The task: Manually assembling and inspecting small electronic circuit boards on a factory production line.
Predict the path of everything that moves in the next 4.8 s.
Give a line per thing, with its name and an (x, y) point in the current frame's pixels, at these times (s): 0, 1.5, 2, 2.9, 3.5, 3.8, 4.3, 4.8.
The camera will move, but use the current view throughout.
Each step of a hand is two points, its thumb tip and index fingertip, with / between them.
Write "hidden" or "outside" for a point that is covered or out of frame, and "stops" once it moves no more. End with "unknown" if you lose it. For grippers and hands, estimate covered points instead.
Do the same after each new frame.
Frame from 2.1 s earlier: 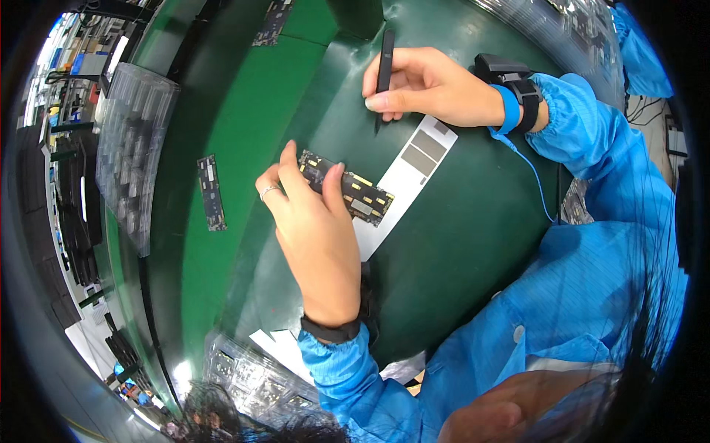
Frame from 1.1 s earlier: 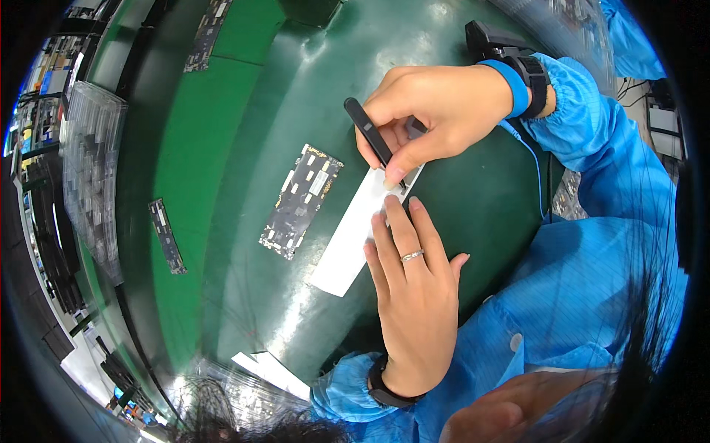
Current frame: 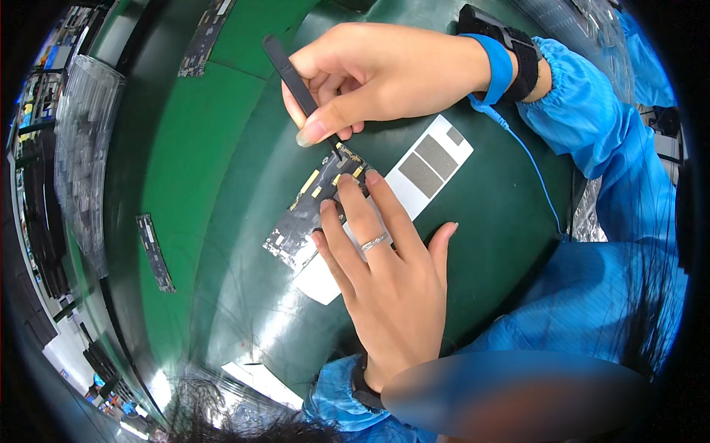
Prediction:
black tweezers: (300, 93) hidden (327, 91) (312, 106) (381, 113) (371, 111) (302, 115) (303, 116)
white backing strip with gray stickers: (402, 199) (375, 222) (377, 220) (388, 214) (367, 234) (361, 239) (392, 239) (392, 239)
left hand: (438, 227)/(370, 182) (481, 243)/(424, 191) (473, 236)/(425, 189) (455, 229)/(383, 185) (487, 255)/(428, 207) (482, 254)/(423, 206) (440, 235)/(359, 199) (440, 233)/(358, 199)

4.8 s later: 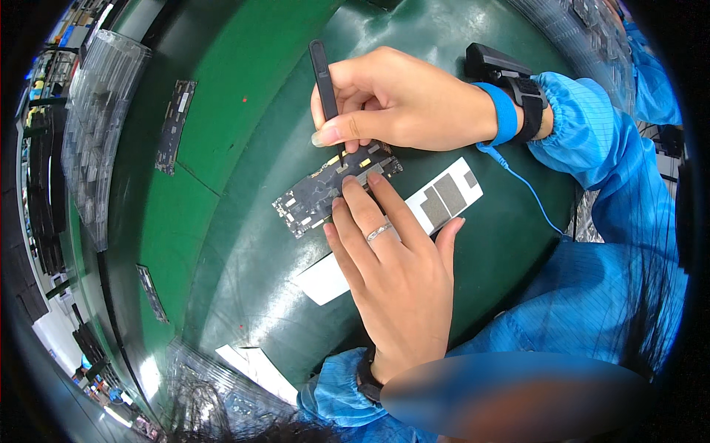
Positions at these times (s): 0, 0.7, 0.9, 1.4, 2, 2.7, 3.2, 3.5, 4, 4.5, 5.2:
black tweezers: (327, 97) (324, 98) (323, 98) (324, 94) (389, 29) (431, 137) (413, 100) (365, 84) (365, 90) (424, 136) (413, 87)
black circuit board: (335, 188) (333, 190) (334, 191) (332, 185) (227, 83) stops
black circuit board: (174, 126) (174, 126) (174, 126) (174, 126) (174, 126) (174, 126) (174, 126) (174, 126) (360, 174) (357, 162) (357, 162)
white backing strip with gray stickers: (406, 220) (406, 220) (406, 220) (406, 220) (406, 220) (406, 220) (377, 214) (403, 225) (403, 225) (394, 236) (382, 210)
left hand: (447, 222)/(372, 182) (444, 221)/(373, 181) (444, 222)/(374, 182) (445, 219)/(372, 179) (204, 129)/(168, 119) (416, 244)/(399, 199) (463, 258)/(438, 205) (462, 239)/(432, 189) (449, 223)/(396, 171) (481, 269)/(441, 218) (469, 253)/(435, 202)
right hand: (324, 143)/(332, 131) (320, 143)/(333, 134) (322, 141)/(330, 130) (322, 142)/(334, 132) (365, 64)/(355, 61) (423, 176)/(418, 161) (403, 150)/(401, 144) (356, 121)/(361, 117) (357, 131)/(365, 122) (421, 174)/(415, 160) (405, 136)/(398, 126)

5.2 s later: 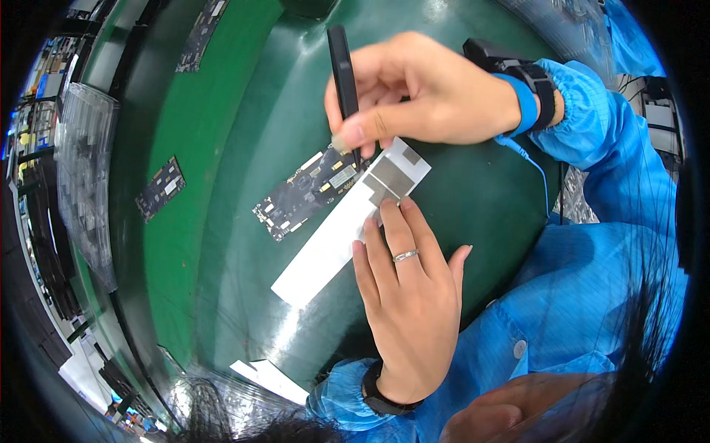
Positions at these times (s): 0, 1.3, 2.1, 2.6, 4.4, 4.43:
black tweezers: (346, 91) (345, 54) (348, 106) (324, 92) (391, 163) (391, 164)
white backing strip with gray stickers: (349, 224) (373, 231) (364, 240) (380, 228) (363, 247) (362, 247)
left hand: (456, 249)/(405, 205) (450, 216)/(374, 170) (479, 252)/(421, 212) (444, 217)/(380, 177) (473, 282)/(440, 234) (474, 279)/(439, 232)
right hand: (346, 148)/(341, 137) (335, 121)/(332, 113) (352, 166)/(349, 155) (327, 136)/(333, 127) (398, 207)/(390, 186) (397, 207)/(390, 186)

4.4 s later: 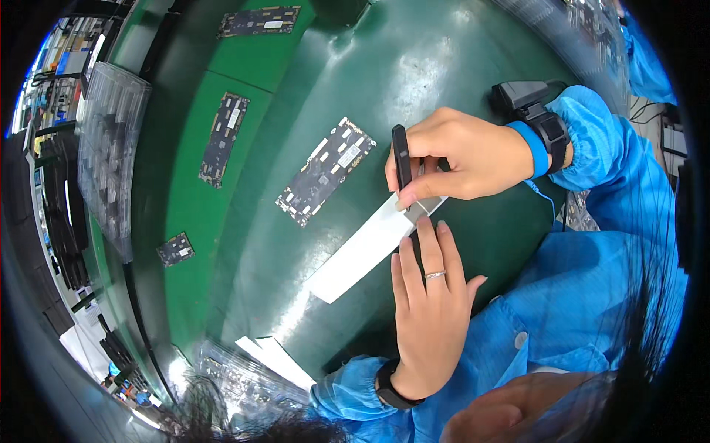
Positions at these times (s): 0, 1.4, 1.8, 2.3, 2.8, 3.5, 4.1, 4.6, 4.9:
black tweezers: (402, 166) (289, 107) (292, 103) (291, 104) (382, 140) (342, 86) (336, 83) (334, 88) (397, 130)
white backing strip with gray stickers: (373, 241) (395, 219) (395, 219) (395, 219) (381, 241) (384, 231) (384, 225) (384, 225) (381, 233)
left hand: (473, 281)/(442, 232) (429, 197)/(359, 156) (428, 204)/(356, 161) (426, 199)/(355, 155) (491, 262)/(444, 210) (480, 237)/(436, 192) (445, 211)/(385, 163) (445, 208)/(382, 161) (495, 261)/(446, 200)
right hand: (405, 203)/(400, 186) (292, 143)/(311, 135) (293, 138)/(307, 134) (297, 141)/(311, 133) (390, 181)/(377, 165) (341, 123)/(347, 122) (335, 124)/(343, 117) (336, 127)/(349, 119) (395, 177)/(383, 161)

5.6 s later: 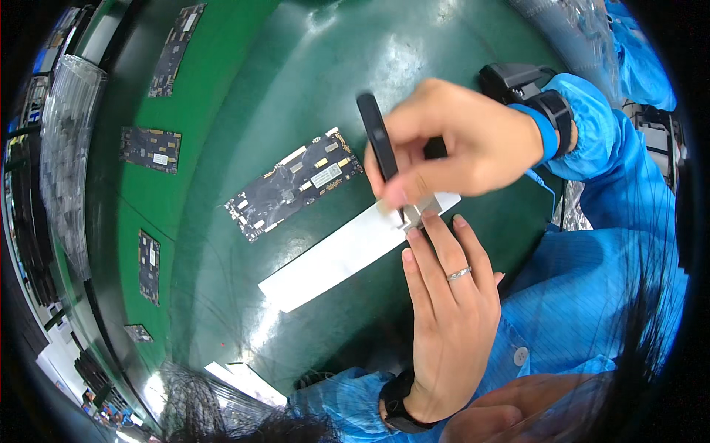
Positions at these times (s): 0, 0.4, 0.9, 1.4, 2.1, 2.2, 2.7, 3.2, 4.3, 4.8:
black tweezers: (382, 153) (306, 72) (318, 71) (332, 0) (340, 15) (342, 14) (398, 84) (395, 145) (317, 71) (320, 58)
black circuit board: (294, 184) (294, 184) (300, 166) (305, 141) (235, 38) stops
black circuit board: (151, 148) (151, 148) (151, 148) (151, 148) (167, 175) (164, 187) (332, 129) (329, 140) (337, 149) (341, 140)
white backing strip with gray stickers: (355, 247) (365, 204) (365, 204) (365, 204) (365, 204) (365, 204) (365, 204) (347, 215) (393, 180) (393, 180)
left hand: (489, 279)/(456, 223) (436, 213)/(374, 162) (431, 204)/(371, 153) (341, 186)/(305, 134) (182, 188)/(165, 156) (175, 187)/(161, 164) (347, 171)/(330, 131) (446, 257)/(414, 205) (440, 188)/(373, 143) unknown
right hand: (390, 207)/(384, 190) (298, 113)/(320, 115) (313, 104)/(335, 106) (313, 22)/(311, 35) (328, 30)/(321, 36) (327, 30)/(322, 36) (391, 127)/(377, 116) (401, 180)/(395, 165) (318, 101)/(328, 100) (325, 89)/(338, 92)

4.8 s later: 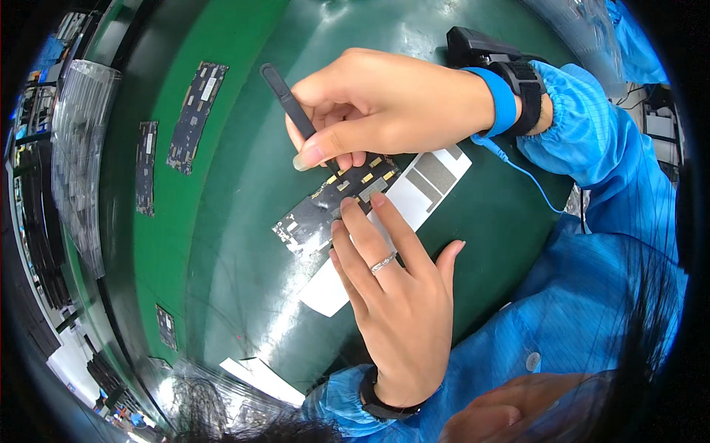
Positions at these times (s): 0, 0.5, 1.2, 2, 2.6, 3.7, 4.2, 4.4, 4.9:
black tweezers: (298, 117) (291, 109) (272, 119) (419, 142) (348, 59) (424, 88) (426, 93) (412, 64) (395, 65)
black circuit board: (331, 205) (336, 192) (321, 199) (330, 187) (330, 187) (330, 187) (330, 187) (330, 187) (339, 175)
white backing strip with gray stickers: (395, 219) (395, 219) (395, 219) (363, 229) (371, 215) (381, 223) (379, 228) (378, 220) (420, 201)
right hand: (305, 169)/(323, 157) (296, 154)/(320, 143) (282, 161)/(314, 151) (428, 187)/(416, 167) (340, 94)/(346, 98) (429, 137)/(415, 124) (426, 141)/(418, 129) (400, 120)/(393, 115) (392, 103)/(390, 100)

